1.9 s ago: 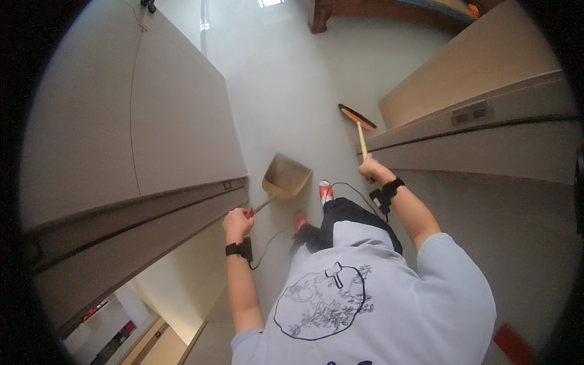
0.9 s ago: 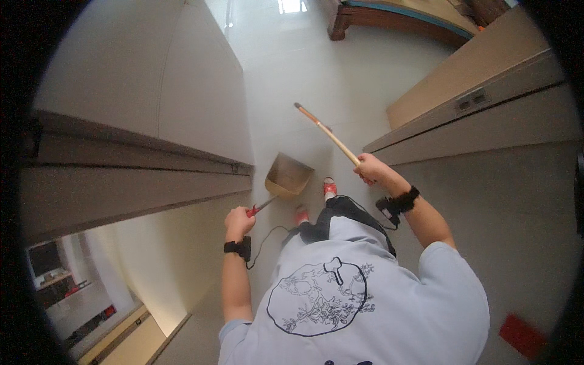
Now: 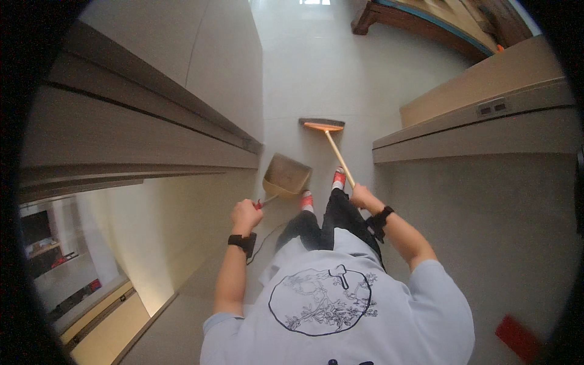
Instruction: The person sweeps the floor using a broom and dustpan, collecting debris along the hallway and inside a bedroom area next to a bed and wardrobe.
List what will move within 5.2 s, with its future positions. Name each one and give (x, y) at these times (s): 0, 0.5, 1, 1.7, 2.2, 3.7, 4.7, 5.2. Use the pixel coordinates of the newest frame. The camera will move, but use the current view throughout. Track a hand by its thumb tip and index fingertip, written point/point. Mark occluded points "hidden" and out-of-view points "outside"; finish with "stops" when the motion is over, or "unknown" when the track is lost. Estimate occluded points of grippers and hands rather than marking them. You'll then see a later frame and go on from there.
orange broom with wooden handle: (329, 137) (318, 167) (305, 125) (313, 137) (299, 112) (296, 99) (292, 121) (315, 98)
tan dustpan with long red-tipped handle: (286, 177) (288, 182) (281, 199) (273, 165) (275, 166) (271, 156) (263, 143) (269, 149)
left hand: (257, 210)/(255, 207) (259, 214)/(257, 212) (253, 249)/(252, 245) (247, 209)/(244, 209) (250, 204)/(246, 207) (255, 193)/(252, 195) (246, 179)/(245, 181) (244, 188)/(241, 188)
right hand: (351, 197)/(356, 192) (369, 220)/(369, 221) (336, 165)/(338, 166) (385, 174)/(380, 166) (358, 152)/(356, 150) (355, 124)/(354, 124) (338, 160)/(338, 160) (364, 146)/(363, 146)

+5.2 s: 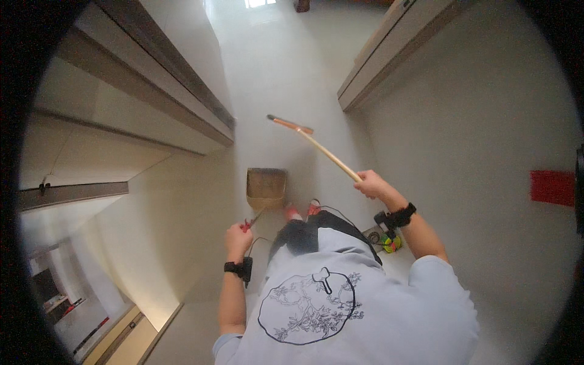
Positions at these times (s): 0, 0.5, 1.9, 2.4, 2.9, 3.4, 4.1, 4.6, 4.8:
orange broom with wooden handle: (308, 138) (342, 129) (376, 118) (358, 91) (330, 127) (369, 141) (372, 154) (320, 158) (323, 158)
tan dustpan with long red-tipped handle: (266, 189) (278, 187) (278, 139) (277, 112) (276, 127) (279, 134) (284, 138) (286, 145) (287, 149)
left hand: (248, 229)/(244, 228) (250, 228)/(247, 225) (231, 162)/(230, 161) (235, 136)/(234, 137) (237, 151)/(233, 148) (234, 146)/(233, 147) (231, 144)/(230, 144) stops
right hand: (355, 187)/(354, 184) (356, 162)/(359, 163) (377, 148)/(377, 150) (346, 114)/(345, 116) (325, 178)/(330, 176) (363, 193)/(361, 195) (349, 199)/(351, 199) (319, 218)/(320, 216) (335, 220)/(336, 220)

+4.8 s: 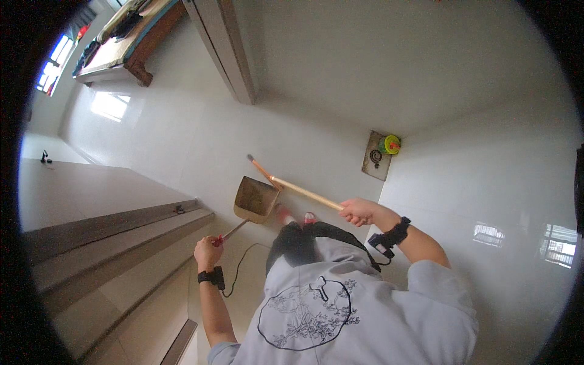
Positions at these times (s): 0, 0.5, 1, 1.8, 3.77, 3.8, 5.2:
orange broom with wooden handle: (284, 183) (342, 141) (337, 162) (328, 195) (363, 138) (364, 136) (373, 166)
tan dustpan with long red-tipped handle: (255, 200) (263, 210) (285, 226) (285, 226) (311, 160) (312, 162) (318, 191)
left hand: (219, 242)/(215, 240) (224, 262)/(221, 258) (248, 271)/(243, 268) (254, 269)/(251, 268) (292, 195)/(289, 197) (291, 196)/(289, 197) (283, 213)/(276, 217)
right hand: (340, 215)/(340, 213) (369, 180)/(371, 181) (360, 166)/(358, 165) (358, 244)/(358, 241) (402, 200)/(398, 197) (402, 200)/(398, 196) (407, 224)/(404, 222)

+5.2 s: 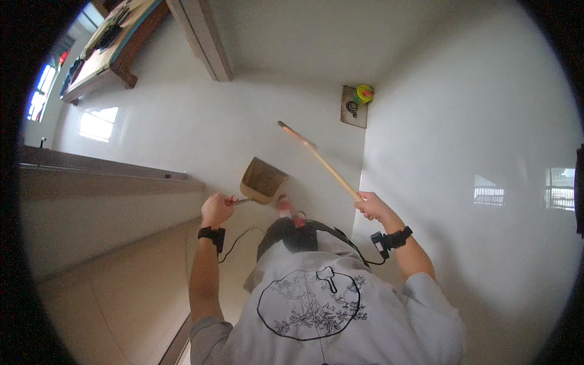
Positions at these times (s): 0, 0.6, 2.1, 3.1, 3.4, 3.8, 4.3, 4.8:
orange broom with wooden handle: (313, 151) (358, 155) (305, 200) (333, 175) (303, 200) (285, 189) (290, 145) (268, 209)
tan dustpan with long red-tipped handle: (262, 181) (272, 183) (269, 194) (257, 202) (254, 203) (250, 212) (239, 222) (235, 222)
left hand: (232, 202)/(227, 207) (234, 194)/(226, 196) (230, 207)/(227, 205) (224, 223)/(220, 223) (224, 218)/(220, 218) (223, 227)/(220, 226) (219, 250)/(216, 250) (219, 245)/(216, 245)
right hand: (355, 205)/(353, 203) (376, 206)/(374, 203) (342, 240)/(342, 239) (335, 217)/(335, 218) (332, 243)/(334, 241) (344, 212)/(347, 214) (311, 175)/(311, 177) (317, 244)/(312, 233)

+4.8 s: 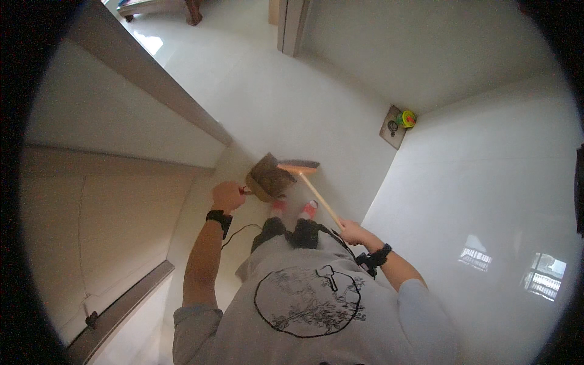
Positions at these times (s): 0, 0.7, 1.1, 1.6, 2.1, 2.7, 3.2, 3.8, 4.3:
orange broom with wooden handle: (306, 180) (317, 121) (310, 126) (287, 182) (276, 124) (270, 167) (276, 173) (291, 141) (269, 210)
tan dustpan with long red-tipped handle: (268, 179) (252, 184) (251, 180) (249, 187) (247, 198) (242, 202) (248, 206) (245, 210) (240, 221)
left hand: (241, 196)/(237, 195) (224, 215)/(223, 213) (230, 215)/(228, 214) (227, 216)/(224, 216) (228, 237)/(226, 236) (230, 237)/(227, 238) (231, 234)/(226, 235) (233, 235)/(229, 238) (236, 238)/(233, 241)
right hand: (342, 230)/(339, 219) (336, 160)/(337, 160) (327, 172)/(327, 167) (341, 228)/(336, 217) (311, 163)/(308, 158) (326, 212)/(321, 199) (342, 214)/(339, 201) (317, 190)/(316, 179) (323, 244)/(321, 233)

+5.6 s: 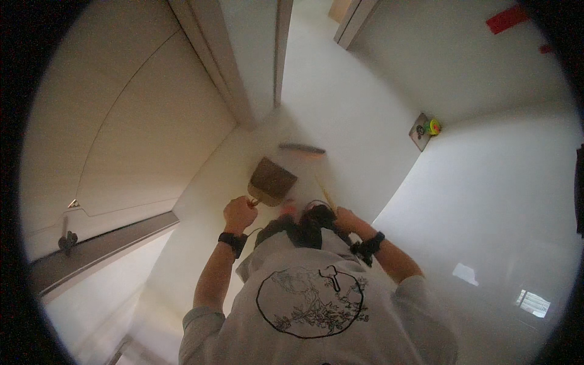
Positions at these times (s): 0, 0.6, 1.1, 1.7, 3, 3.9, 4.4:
orange broom with wooden handle: (308, 164) (297, 169) (292, 141) (276, 226) (293, 230) (333, 209) (309, 236)
tan dustpan with long red-tipped handle: (271, 182) (260, 201) (244, 226) (249, 238) (253, 253) (251, 260) (251, 263)
left hand: (251, 208)/(249, 206) (246, 237)/(243, 236) (239, 263)/(237, 262) (236, 261)/(233, 261) (232, 277)/(230, 275) (224, 286)/(222, 282) (227, 283)/(225, 278)
right hand: (334, 220)/(338, 213) (344, 213)/(349, 219) (317, 183)/(322, 182) (333, 262)/(332, 258) (307, 278)/(311, 275) (328, 242)/(335, 248) (309, 291)/(315, 285)

